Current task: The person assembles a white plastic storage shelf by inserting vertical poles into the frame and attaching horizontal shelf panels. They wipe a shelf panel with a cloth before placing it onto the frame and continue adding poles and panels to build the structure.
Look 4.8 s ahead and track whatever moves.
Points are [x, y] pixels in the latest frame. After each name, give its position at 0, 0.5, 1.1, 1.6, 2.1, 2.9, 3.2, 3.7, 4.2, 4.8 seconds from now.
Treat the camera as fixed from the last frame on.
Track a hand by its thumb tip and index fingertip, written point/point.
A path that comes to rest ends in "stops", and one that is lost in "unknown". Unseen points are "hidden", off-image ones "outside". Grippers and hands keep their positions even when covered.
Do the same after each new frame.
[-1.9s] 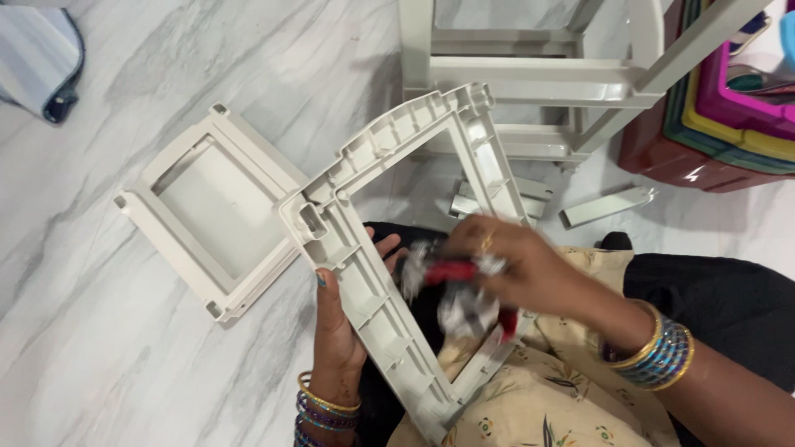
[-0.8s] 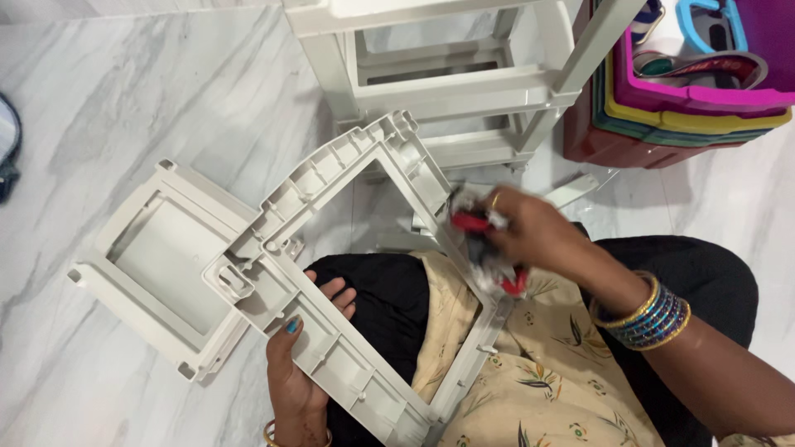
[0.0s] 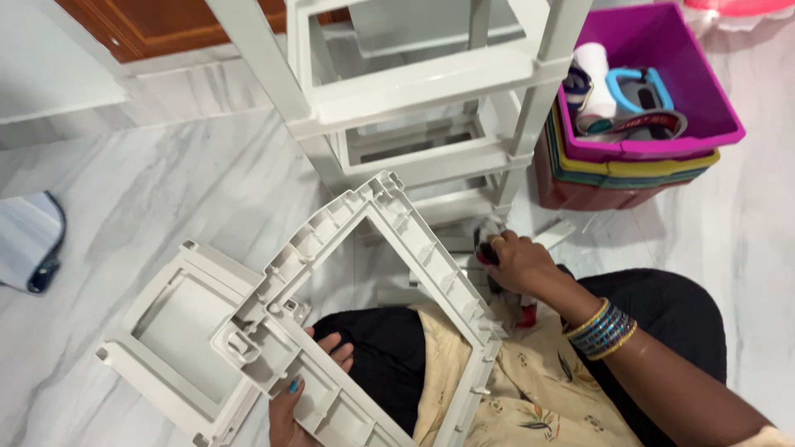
white plastic open shelf panel: [363, 320] [150, 341] outside outside outside outside outside outside outside outside
red, black and white cloth: [499, 263] [522, 272] stops
left hand: [302, 377]/[306, 339] [16, 414]/[58, 364] outside [108, 124]/[39, 73] outside outside outside outside outside outside
right hand: [488, 269]/[493, 242] outside/[401, 382] [278, 277]/[239, 107] unknown

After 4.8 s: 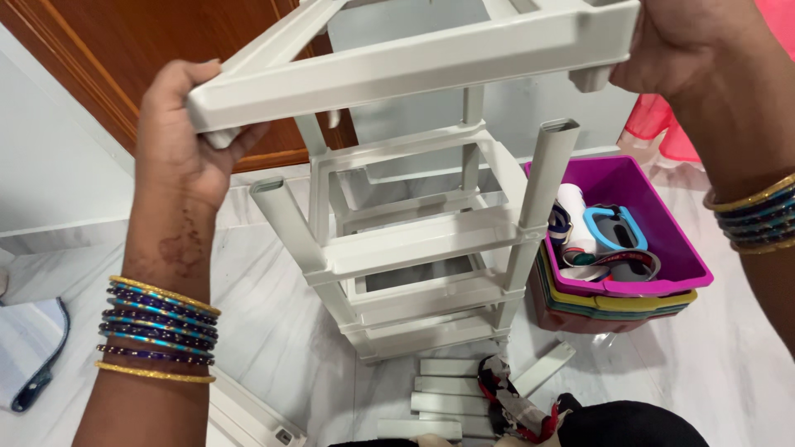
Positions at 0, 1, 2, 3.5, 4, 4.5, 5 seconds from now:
white plastic open shelf panel: [416, 25] [369, 28] [386, 44] [389, 71] [397, 67] [396, 74] [401, 84]
left hand: [202, 61]/[222, 58] [256, 105]/[270, 104] [176, 51]/[207, 47] [209, 77]/[243, 73] [225, 83]/[250, 82] [228, 90]/[249, 89] [240, 105]/[259, 109]
right hand: outside [394, 83]/[445, 41] outside/[602, 8] [580, 47]/[574, 40] [585, 42]/[577, 32] [565, 44]/[567, 35] [559, 75]/[569, 64]

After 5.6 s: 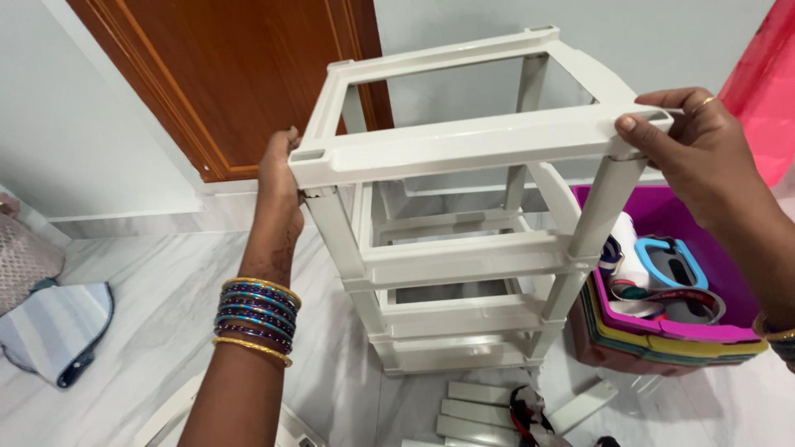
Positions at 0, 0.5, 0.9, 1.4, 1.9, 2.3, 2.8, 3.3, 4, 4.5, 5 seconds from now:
white plastic open shelf panel: [460, 99] [469, 97] [470, 101] [467, 96] [469, 96] [465, 98] [463, 100] [451, 103] [450, 107] [450, 113] [455, 116]
left hand: [289, 130]/[311, 139] [295, 135]/[335, 153] [296, 136]/[349, 162] [320, 181]/[286, 138] [322, 189]/[306, 140] [348, 214]/[292, 141] [354, 204]/[310, 157] [354, 197]/[300, 155] [670, 195]/[622, 122] [562, 203]/[539, 134] [306, 207]/[313, 167]
right hand: [627, 124]/[641, 106] [631, 129]/[644, 112] [629, 130]/[646, 108] [624, 133]/[643, 109] [622, 134]/[643, 109] [601, 162]/[650, 100] [586, 164]/[630, 124] [595, 158]/[630, 129] [598, 155]/[627, 133] [581, 177]/[624, 125] [367, 208]/[347, 161]

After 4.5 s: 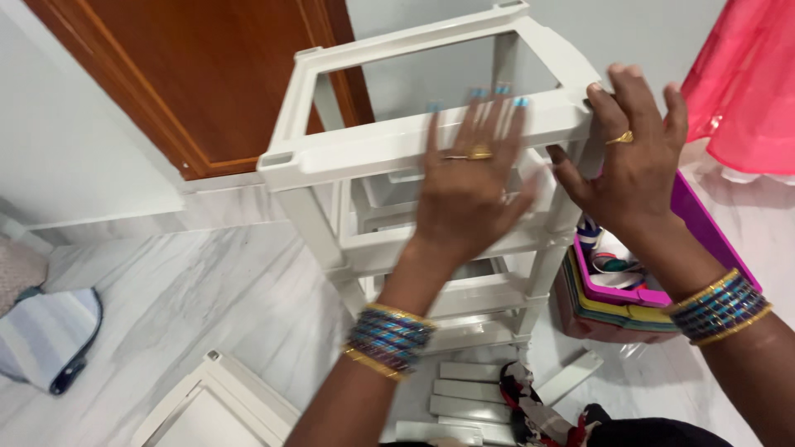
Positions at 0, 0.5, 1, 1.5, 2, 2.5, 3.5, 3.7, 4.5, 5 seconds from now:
white plastic open shelf panel: [422, 87] [426, 89] [419, 88] [417, 98] [363, 94] [460, 58] [448, 62] [448, 69] [424, 79] [364, 82]
white plastic tiered rack: [441, 242] [441, 242] [441, 242] [434, 245] [395, 238] [457, 216] [439, 229] [439, 229] [442, 245] [389, 239]
left hand: [534, 172]/[509, 103] [282, 188]/[287, 146] [270, 194]/[278, 156] [309, 193]/[319, 195] [390, 216]/[375, 201] [531, 246]/[518, 191] [335, 155]/[330, 111] [340, 155]/[330, 113] [351, 208]/[363, 201] [460, 238]/[432, 208]
right hand: [556, 149]/[594, 93] [343, 187]/[320, 139] [336, 176]/[300, 142] [330, 191]/[309, 159] [378, 173]/[368, 149] [585, 96]/[591, 55] [353, 141]/[334, 107] [351, 140]/[341, 109] [357, 207]/[347, 155] [433, 189]/[451, 118]

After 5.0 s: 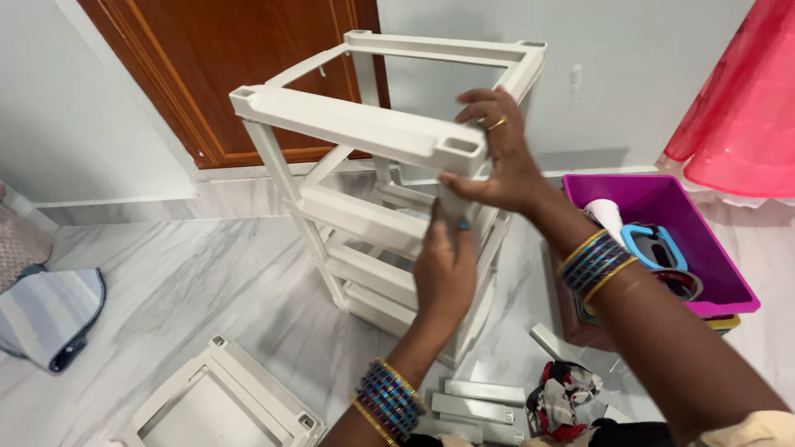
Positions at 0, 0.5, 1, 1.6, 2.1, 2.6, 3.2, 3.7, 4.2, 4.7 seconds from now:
white plastic open shelf panel: [391, 84] [436, 71] [438, 77] [450, 86] [459, 98] hidden hidden hidden hidden [471, 96]
white plastic tiered rack: [404, 223] [439, 210] [458, 228] stops
white plastic pole: [484, 392] [484, 392] [484, 392] [484, 392] [484, 392] [484, 392] [484, 392] [484, 392] [464, 376] [465, 353]
left hand: [466, 228]/[440, 203] [526, 200]/[509, 161] [304, 142]/[294, 99] [328, 166]/[335, 129] [326, 169]/[337, 132] [364, 193]/[360, 179] [458, 372]/[455, 349] [473, 417]/[469, 394] [478, 419]/[474, 387] [477, 359]/[468, 334]
right hand: [444, 181]/[464, 120] [552, 128]/[561, 84] [361, 154]/[349, 96] [374, 154]/[360, 119] [376, 160]/[359, 125] [389, 214]/[382, 189] [464, 372]/[463, 353] [499, 403]/[494, 385] [496, 404]/[498, 388] [472, 351]/[481, 330]

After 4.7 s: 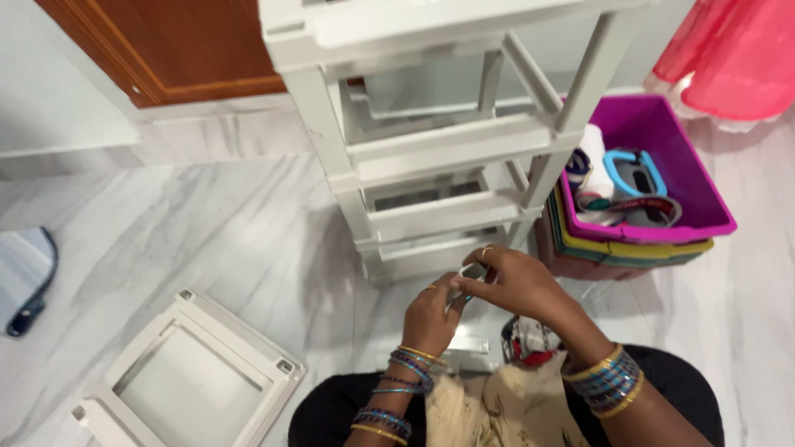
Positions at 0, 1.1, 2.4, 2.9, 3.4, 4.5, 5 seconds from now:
white plastic pole: [462, 288] outside outside outside outside outside outside
left hand: [464, 296]/[454, 272] outside outside outside outside outside outside
right hand: [460, 288]/[469, 266] outside outside outside outside outside outside

